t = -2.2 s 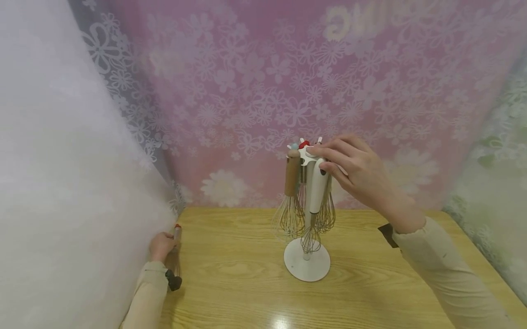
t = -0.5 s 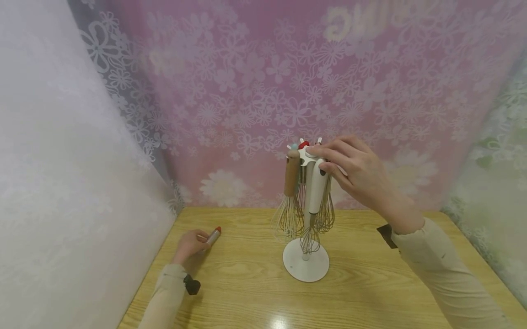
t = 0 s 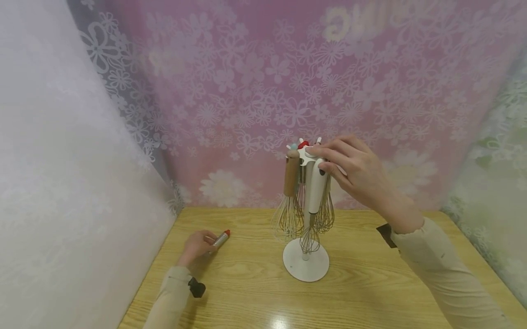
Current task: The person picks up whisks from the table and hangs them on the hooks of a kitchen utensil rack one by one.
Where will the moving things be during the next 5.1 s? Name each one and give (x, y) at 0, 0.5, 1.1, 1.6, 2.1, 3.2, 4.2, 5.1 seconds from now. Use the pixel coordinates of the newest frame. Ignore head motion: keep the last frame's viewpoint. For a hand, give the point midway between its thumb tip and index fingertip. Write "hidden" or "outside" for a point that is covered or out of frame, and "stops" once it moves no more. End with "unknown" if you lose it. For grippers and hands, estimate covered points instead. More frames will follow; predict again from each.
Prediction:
steel whisk with red cap: (216, 245) (224, 247) (231, 249) (234, 249) (235, 247) (237, 235) (243, 234) (255, 226)
left hand: (222, 243) (231, 246) (238, 247) (243, 246) (246, 244) (250, 228) (254, 218) (265, 209)

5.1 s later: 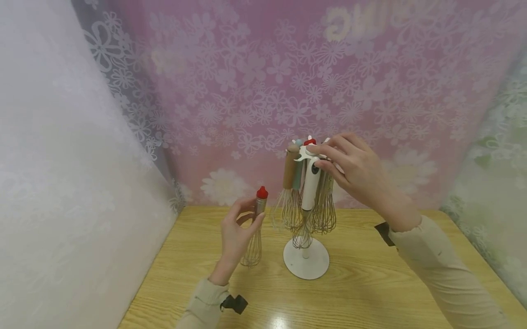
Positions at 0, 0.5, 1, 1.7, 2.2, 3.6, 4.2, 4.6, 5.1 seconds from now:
steel whisk with red cap: (257, 224) (264, 221) (271, 212) (277, 203) (284, 200) (293, 203) stops
left hand: (267, 207) (273, 201) (281, 191) (288, 181) (295, 179) (301, 182) (299, 179) (292, 178) (275, 184)
right hand: (318, 157) (317, 157) (317, 157) (318, 158) (318, 158) (317, 157) (318, 155) (334, 151) (354, 163)

